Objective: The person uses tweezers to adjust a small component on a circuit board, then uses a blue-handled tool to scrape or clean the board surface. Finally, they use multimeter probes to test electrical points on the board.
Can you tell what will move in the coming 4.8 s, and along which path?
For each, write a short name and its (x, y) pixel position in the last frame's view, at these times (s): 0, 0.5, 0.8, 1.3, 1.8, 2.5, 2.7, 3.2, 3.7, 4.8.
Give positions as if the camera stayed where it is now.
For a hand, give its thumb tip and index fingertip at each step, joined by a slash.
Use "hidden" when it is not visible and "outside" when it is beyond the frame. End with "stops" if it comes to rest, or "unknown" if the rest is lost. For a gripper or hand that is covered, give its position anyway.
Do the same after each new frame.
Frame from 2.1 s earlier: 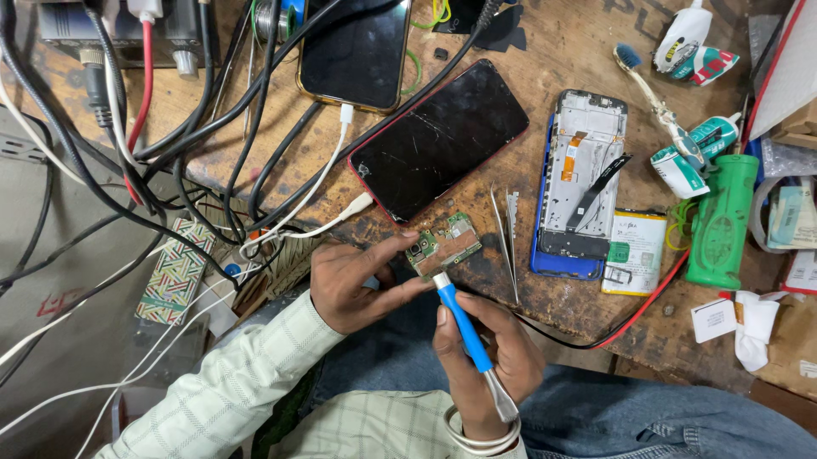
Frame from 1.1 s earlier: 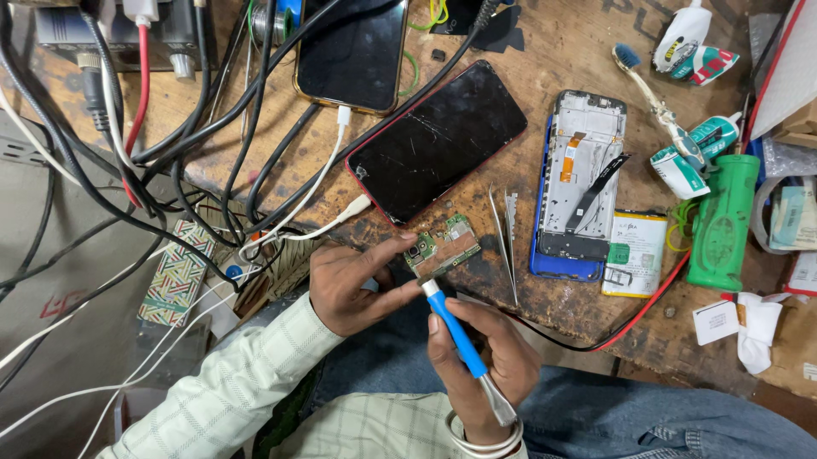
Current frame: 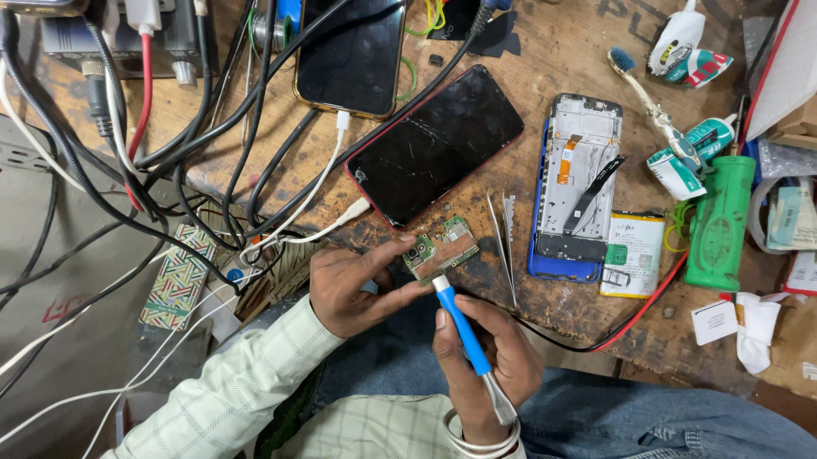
blue-handled metal pry tool: (471, 346) (467, 349) (466, 350) (462, 350) (464, 349) (463, 351) (460, 351) (465, 350) (466, 348) (499, 348)
right hand: (440, 324)/(464, 299) (434, 326)/(454, 300) (433, 325)/(453, 300) (429, 325)/(449, 303) (431, 325)/(452, 300) (426, 327)/(448, 304) (427, 326)/(448, 302) (429, 326)/(450, 300) (434, 321)/(456, 298) (466, 319)/(495, 304)

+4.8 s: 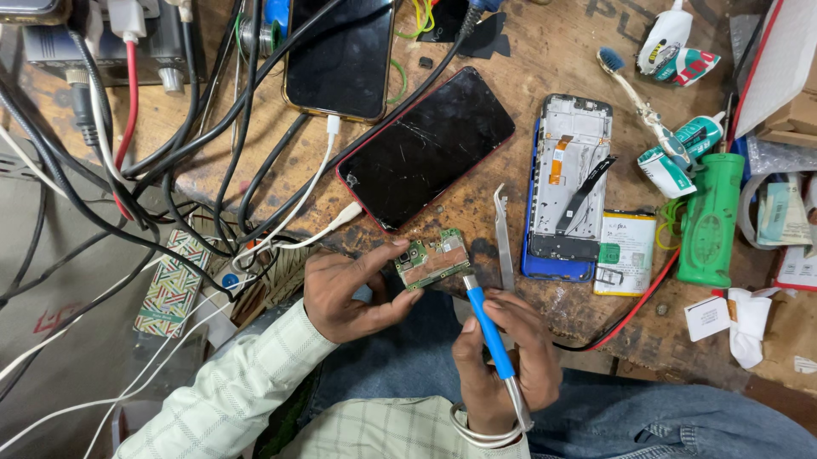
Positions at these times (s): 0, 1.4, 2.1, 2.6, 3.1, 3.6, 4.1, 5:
blue-handled metal pry tool: (495, 348) (481, 343) (477, 347) (469, 349) (482, 352) (480, 345) (471, 347) (463, 346)
right hand: (462, 320)/(490, 304) (447, 317)/(478, 295) (445, 317)/(474, 298) (441, 319)/(464, 299) (450, 324)/(478, 300) (448, 314)/(476, 297) (440, 319)/(468, 299) (435, 316)/(463, 300)

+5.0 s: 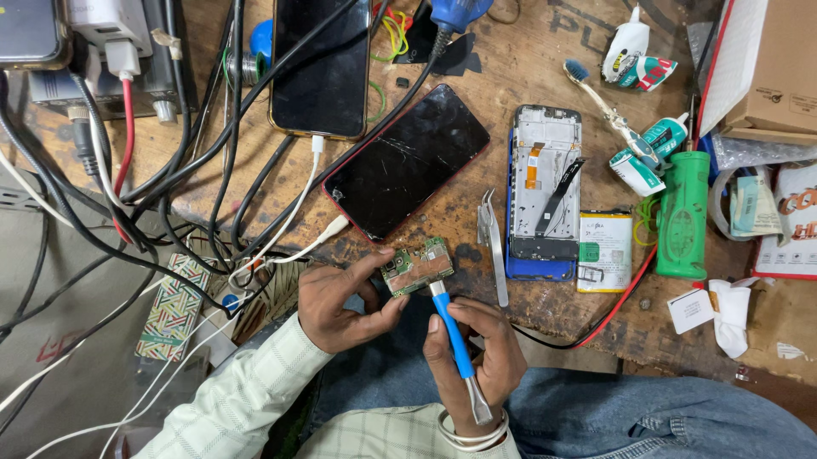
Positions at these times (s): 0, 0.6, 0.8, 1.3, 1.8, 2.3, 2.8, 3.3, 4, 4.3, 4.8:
right hand: (430, 322)/(456, 305) (429, 320)/(455, 306) (428, 321)/(455, 306) (425, 325)/(450, 307) (424, 327)/(451, 310) (423, 327)/(453, 308) (428, 323)/(452, 309) (444, 313)/(468, 297) (430, 321)/(457, 305) (433, 316)/(459, 306) (434, 315)/(457, 305)

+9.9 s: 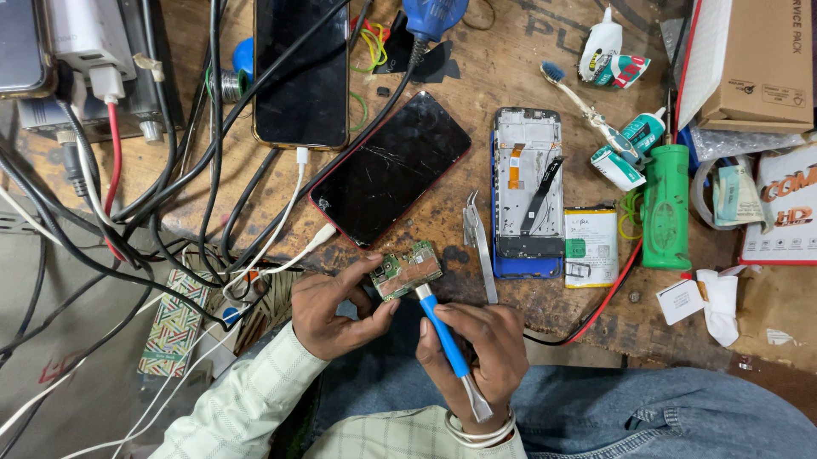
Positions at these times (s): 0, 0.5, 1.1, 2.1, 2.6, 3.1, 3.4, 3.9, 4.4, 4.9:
blue-handled metal pry tool: (452, 351) (460, 349) (476, 344) (456, 344) stops
right hand: (421, 325)/(442, 311) (426, 322)/(448, 305) (451, 314)/(473, 298) (430, 313)/(453, 299) stops

